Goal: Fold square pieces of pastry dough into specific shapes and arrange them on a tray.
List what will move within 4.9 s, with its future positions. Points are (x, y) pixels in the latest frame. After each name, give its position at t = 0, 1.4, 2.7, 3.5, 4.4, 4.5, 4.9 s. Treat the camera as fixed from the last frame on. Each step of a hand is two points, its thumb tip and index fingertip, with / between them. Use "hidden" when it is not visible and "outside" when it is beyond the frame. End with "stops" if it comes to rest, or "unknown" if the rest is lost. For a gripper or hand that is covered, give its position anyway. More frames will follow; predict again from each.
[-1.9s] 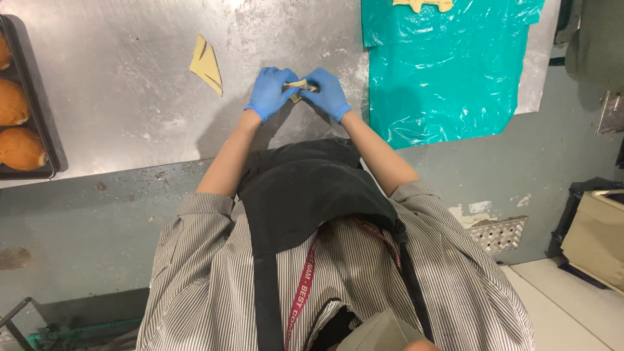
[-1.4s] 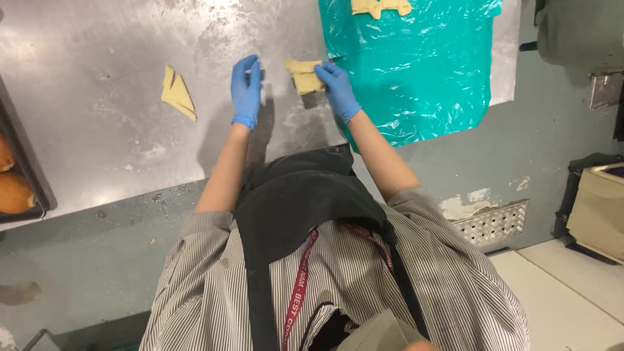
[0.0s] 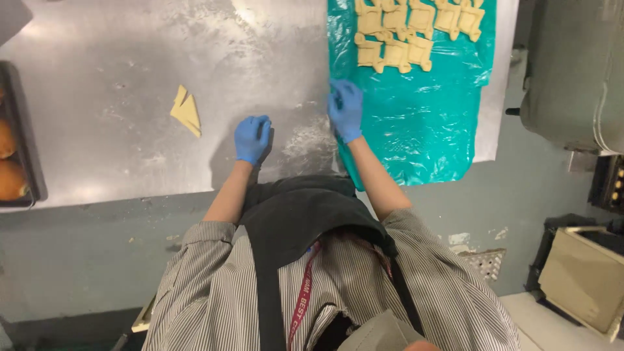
folded pastry dough piece: (185, 111) (282, 112) (277, 113) (279, 106) (277, 114) (277, 117) (275, 119)
left hand: (269, 124)/(266, 122) (275, 125)/(273, 114) (271, 115)/(272, 112) (273, 110)/(266, 103) (271, 110)/(265, 102) stops
right hand: (332, 95)/(333, 81) (282, 122)/(281, 115) (280, 116)/(278, 114) (281, 111)/(286, 105) stops

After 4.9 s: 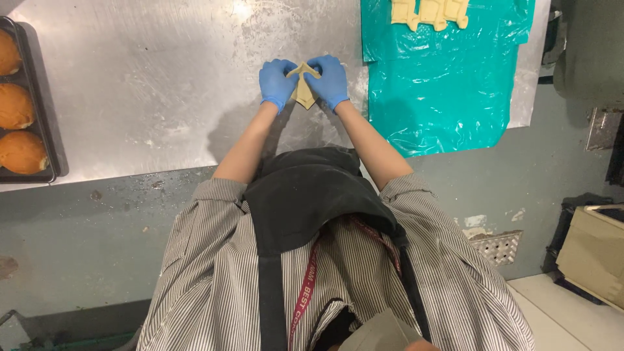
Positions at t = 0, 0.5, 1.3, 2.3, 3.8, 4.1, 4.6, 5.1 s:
left hand: (297, 75)/(294, 70) (297, 95)/(299, 87) (306, 108)/(303, 104) (308, 109)/(304, 108) (300, 97)/(295, 93) (299, 85)/(296, 83) (301, 82)/(297, 82) (308, 103)/(308, 82)
right hand: (307, 72)/(312, 66) (314, 93)/(311, 88) (313, 105)/(309, 100) (310, 111)/(310, 103) (314, 97)/(315, 87) (312, 90)/(314, 87) (309, 80)/(312, 76) (316, 89)/(318, 82)

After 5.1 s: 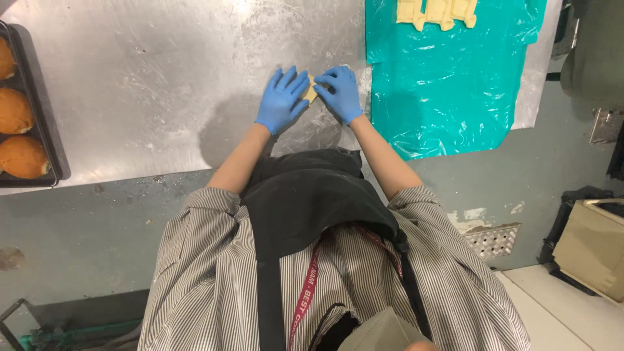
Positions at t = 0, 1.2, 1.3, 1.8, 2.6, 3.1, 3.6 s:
folded pastry dough piece: (310, 91) (309, 85) (311, 85) (334, 80) outside outside outside
left hand: (307, 103)/(307, 80) (302, 77)/(299, 67) (305, 76)/(300, 65) (335, 85)/(334, 64) (349, 59)/(340, 43) stops
right hand: (315, 88)/(318, 80) (332, 97)/(338, 77) (334, 94)/(342, 73) (330, 84)/(330, 79) outside outside outside

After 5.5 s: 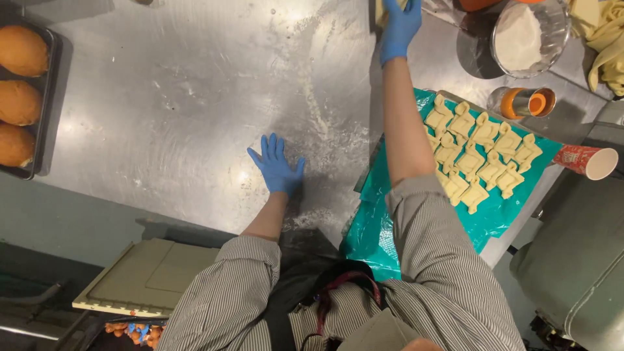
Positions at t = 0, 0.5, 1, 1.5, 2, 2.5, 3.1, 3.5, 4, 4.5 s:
stack of dough triangles: hidden (308, 153) (275, 176) (277, 175) (277, 169) (230, 156) stops
triangular pastry dough piece: hidden hidden hidden hidden hidden (320, 175) (307, 183) (309, 189) (307, 190) (311, 179)
left hand: (302, 160)/(278, 139) (288, 165)/(290, 150) (261, 175)/(268, 161) (269, 180)/(272, 164) (275, 183)/(270, 165) (222, 146)/(212, 138) (301, 180)/(296, 160) (305, 189)/(308, 176) (302, 193)/(307, 187) (308, 185)/(309, 179)

